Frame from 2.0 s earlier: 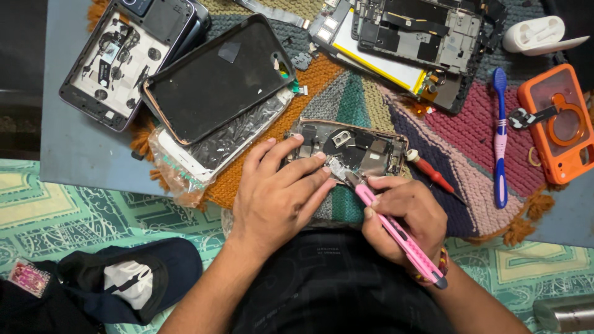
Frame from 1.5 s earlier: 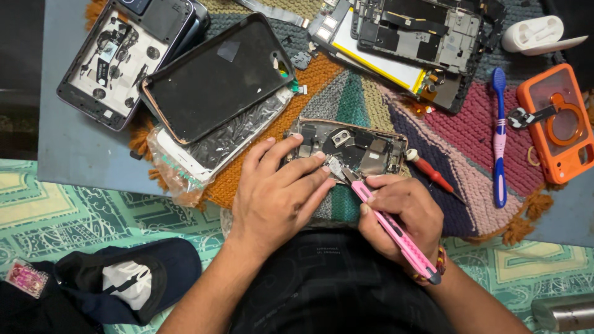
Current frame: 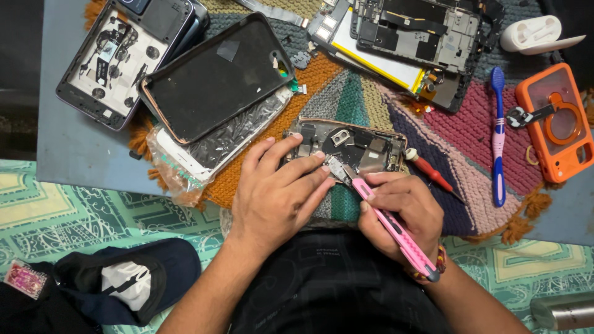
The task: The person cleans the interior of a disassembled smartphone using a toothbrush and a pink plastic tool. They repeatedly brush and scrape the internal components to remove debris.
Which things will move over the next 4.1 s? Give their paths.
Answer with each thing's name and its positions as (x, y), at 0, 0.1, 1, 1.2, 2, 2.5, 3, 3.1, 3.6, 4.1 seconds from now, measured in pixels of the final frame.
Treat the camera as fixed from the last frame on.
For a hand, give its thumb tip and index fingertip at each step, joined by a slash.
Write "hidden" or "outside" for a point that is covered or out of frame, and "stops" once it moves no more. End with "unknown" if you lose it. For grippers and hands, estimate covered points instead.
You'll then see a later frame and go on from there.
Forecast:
pink utility knife: (394, 227) (396, 229) (387, 221) (395, 231) (379, 221) stops
right hand: (363, 202)/(375, 200) (363, 201)/(375, 200) (358, 200)/(369, 193) (362, 207)/(374, 203) (350, 206)/(359, 200) stops

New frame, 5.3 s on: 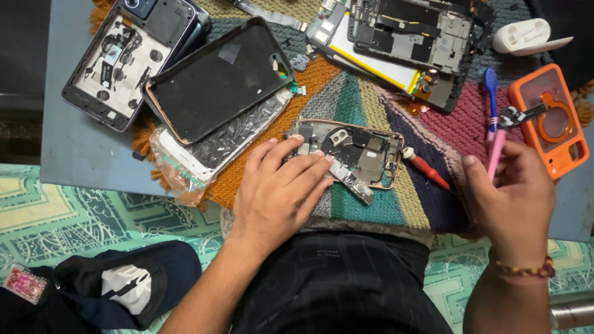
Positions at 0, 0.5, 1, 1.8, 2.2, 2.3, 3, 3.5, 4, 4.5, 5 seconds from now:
pink utility knife: (496, 156) (485, 170) (483, 175) stops
blue and pink toothbrush: (492, 128) (492, 128) (536, 143) (395, 194) (401, 209) (401, 211) (400, 201) (400, 188) (412, 205) (407, 201) (394, 194)
narrow silver phone logic board: (350, 180) (350, 181) (350, 180) (351, 185) (354, 190) (354, 191) (351, 185) stops
left hand: (329, 182)/(329, 163) (329, 182)/(327, 164) (330, 183)/(325, 173) stops
right hand: (473, 159)/(490, 149) (492, 152)/(512, 142) (526, 167)/(531, 151) (407, 218)/(397, 190) (415, 227)/(405, 199) (413, 229)/(401, 200) (412, 220)/(406, 192) (409, 213)/(402, 185) (426, 221)/(413, 194) (421, 223)/(408, 193) (409, 217)/(397, 188)

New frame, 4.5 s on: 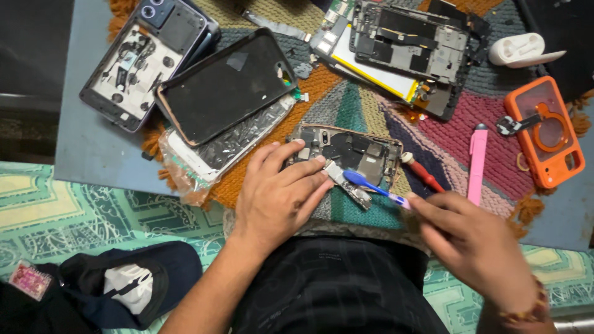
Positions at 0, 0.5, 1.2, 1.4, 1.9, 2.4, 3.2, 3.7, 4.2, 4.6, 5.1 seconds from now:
blue and pink toothbrush: (405, 202) (392, 195) (459, 148) stops
red screwdriver: (425, 175) (425, 175) (425, 175) (425, 175) (425, 175) (425, 175) (416, 171) (445, 201) (388, 208) (392, 206) (388, 211)
narrow silver phone logic board: (348, 185) (348, 186) (347, 185) (348, 185) (328, 169) (332, 173) (345, 182) (346, 183) (343, 179) stops
right hand: (419, 225)/(407, 197) (407, 220)/(395, 191) (475, 180)/(489, 162) (419, 202)/(421, 182) (341, 204)/(334, 170) (344, 201)/(343, 170) (409, 178)/(418, 157) (448, 195)/(463, 195) (370, 208)/(378, 205) stops

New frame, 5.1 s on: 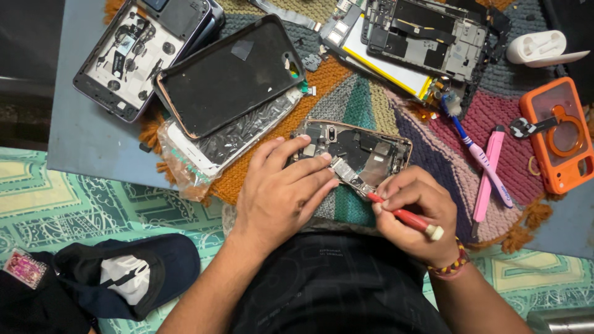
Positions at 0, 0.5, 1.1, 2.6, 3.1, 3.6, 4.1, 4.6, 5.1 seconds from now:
blue and pink toothbrush: (476, 151) (476, 151) (476, 151) (476, 151) (476, 151) (476, 151) (496, 177) (419, 208) (393, 220)
red screwdriver: (401, 214) (398, 212) (393, 214) (392, 205) (459, 208) (420, 130) stops
left hand: (333, 185)/(330, 173) (333, 185)/(330, 173) (333, 184)/(329, 172) (334, 186)/(330, 175) (334, 181)/(331, 172) (332, 179)/(328, 168) (337, 182)/(336, 158) (339, 179)/(337, 157) (339, 177)/(332, 166)
right hand: (379, 209)/(390, 207) (376, 208)/(386, 206) (369, 206)/(379, 202) (367, 199)/(378, 196) (449, 185)/(439, 194) (454, 157)/(478, 135) (465, 172)/(474, 157) (407, 215)/(405, 188) (392, 223)/(381, 200)

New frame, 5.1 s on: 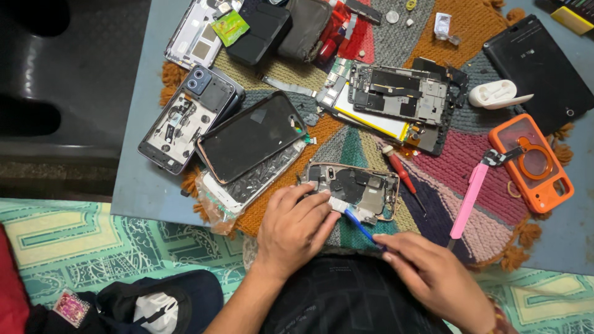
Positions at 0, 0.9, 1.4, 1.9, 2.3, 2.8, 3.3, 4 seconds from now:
blue and pink toothbrush: (390, 254) (378, 247) (386, 257) (390, 245) (396, 216) (396, 233) (387, 235) (384, 238)
left hand: (336, 216)/(329, 206) (332, 220)/(327, 185) (332, 221)/(334, 205) (334, 220)/(331, 190) (338, 232)/(331, 201) (339, 232)/(328, 209) (338, 232)/(329, 212) (334, 227)/(327, 212)
right hand: (390, 258)/(378, 236) (381, 243)/(362, 228) (387, 251)/(371, 238) (389, 251)/(378, 222) (393, 221)/(383, 201) (397, 250)/(379, 215) (393, 256)/(373, 223) (394, 263)/(373, 230)

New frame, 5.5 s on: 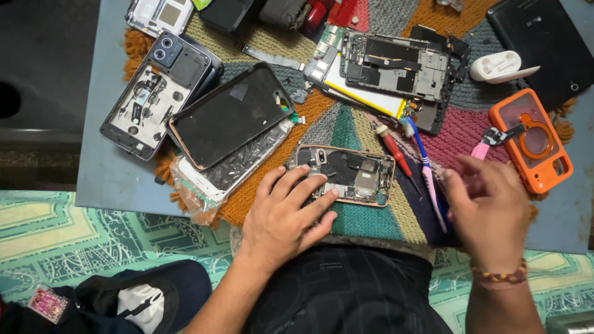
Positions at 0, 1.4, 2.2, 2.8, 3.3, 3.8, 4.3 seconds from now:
pink utility knife: (477, 158) (394, 242) (391, 239) (390, 235) stops
right hand: (444, 174)/(459, 160) (380, 250)/(394, 249) (380, 246)/(394, 247) (382, 246)/(395, 244) (383, 245)/(394, 243) (384, 243)/(396, 241) (383, 239)/(398, 240)

